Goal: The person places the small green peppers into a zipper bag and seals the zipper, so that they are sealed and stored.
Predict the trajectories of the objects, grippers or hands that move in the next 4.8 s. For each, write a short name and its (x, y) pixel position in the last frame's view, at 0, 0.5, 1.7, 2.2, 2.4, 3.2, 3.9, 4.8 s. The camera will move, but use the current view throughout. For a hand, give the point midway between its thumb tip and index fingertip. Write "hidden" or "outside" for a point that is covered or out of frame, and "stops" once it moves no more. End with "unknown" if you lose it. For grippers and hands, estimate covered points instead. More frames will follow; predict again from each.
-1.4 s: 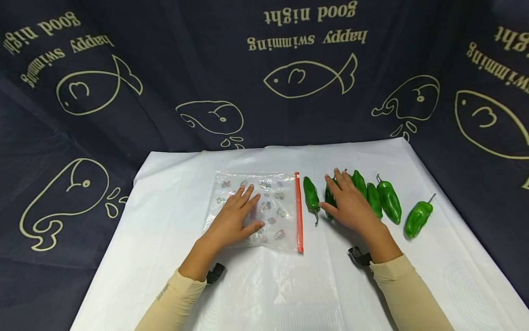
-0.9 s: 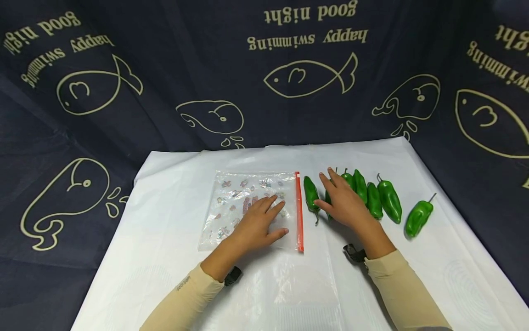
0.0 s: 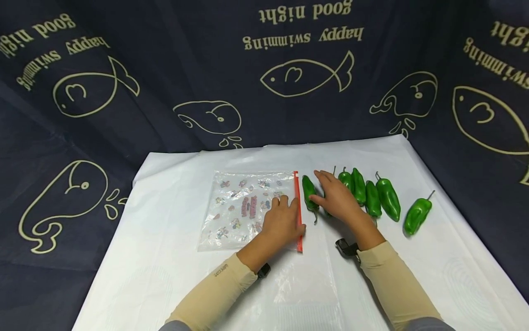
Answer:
clear zipper bag with red zip: (252, 211) (251, 210) (245, 208) stops
small green pepper: (310, 194) (310, 194) (310, 194) (310, 194) (310, 194) (309, 192) (309, 194) (300, 187)
left hand: (301, 213) (299, 214) (287, 212) stops

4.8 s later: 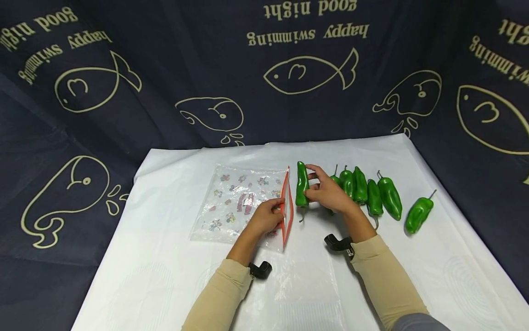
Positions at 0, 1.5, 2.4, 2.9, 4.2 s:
small green pepper: (303, 185) (310, 189) (314, 186) stops
left hand: (285, 209) (286, 210) (286, 210) (281, 208) (279, 219)
right hand: (306, 179) (309, 184) (290, 194) (290, 204) (290, 208)

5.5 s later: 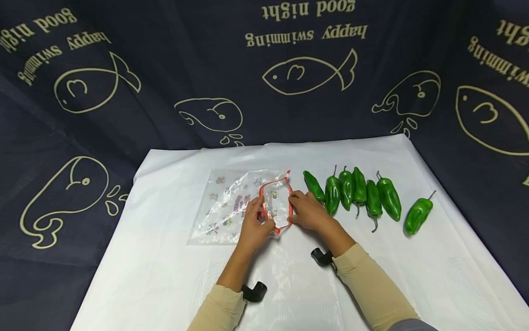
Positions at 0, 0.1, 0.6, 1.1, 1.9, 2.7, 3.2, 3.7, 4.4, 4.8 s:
right hand: (289, 209) (288, 209) (289, 209) (288, 209) (288, 209) (290, 204) (301, 186) (307, 181) stops

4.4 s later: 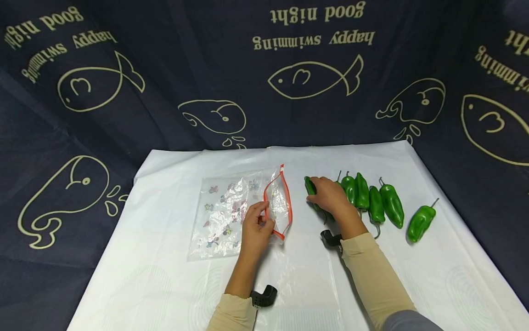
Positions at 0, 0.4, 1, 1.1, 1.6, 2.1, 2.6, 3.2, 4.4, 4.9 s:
small green pepper: (311, 188) (312, 188) (309, 186) (307, 186) (293, 186) (285, 197) (283, 202) (278, 204) (273, 203) (272, 204)
right hand: (310, 188) (311, 188) (307, 184) (305, 182) (295, 183) (288, 192) (284, 197) (281, 200) (277, 202) (301, 189)

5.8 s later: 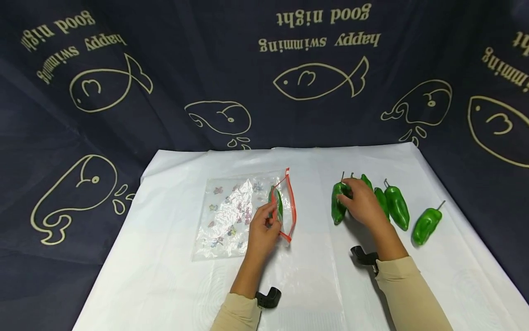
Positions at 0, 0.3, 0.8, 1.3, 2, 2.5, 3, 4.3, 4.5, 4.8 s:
small green pepper: (338, 202) (338, 202) (339, 203) (336, 202) (332, 205) (329, 204) (314, 200) (289, 207) stops
right hand: (342, 188) (344, 191) (342, 192) (338, 193) (334, 194) (332, 192) (316, 189) (290, 197) stops

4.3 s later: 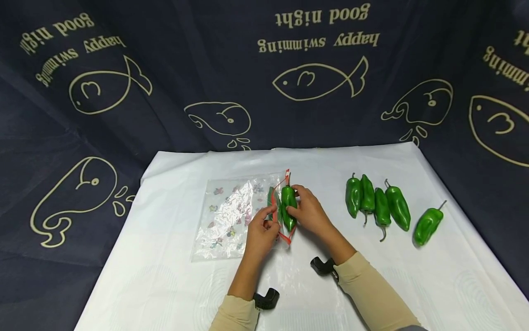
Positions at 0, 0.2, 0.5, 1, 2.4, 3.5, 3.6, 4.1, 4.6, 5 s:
small green pepper: (288, 208) (286, 209) (286, 210) (286, 211) (282, 210) (284, 213) (284, 213) (281, 214) stops
right hand: (290, 197) (290, 198) (290, 199) (288, 203) (286, 202) (289, 203) (289, 203) (288, 208) stops

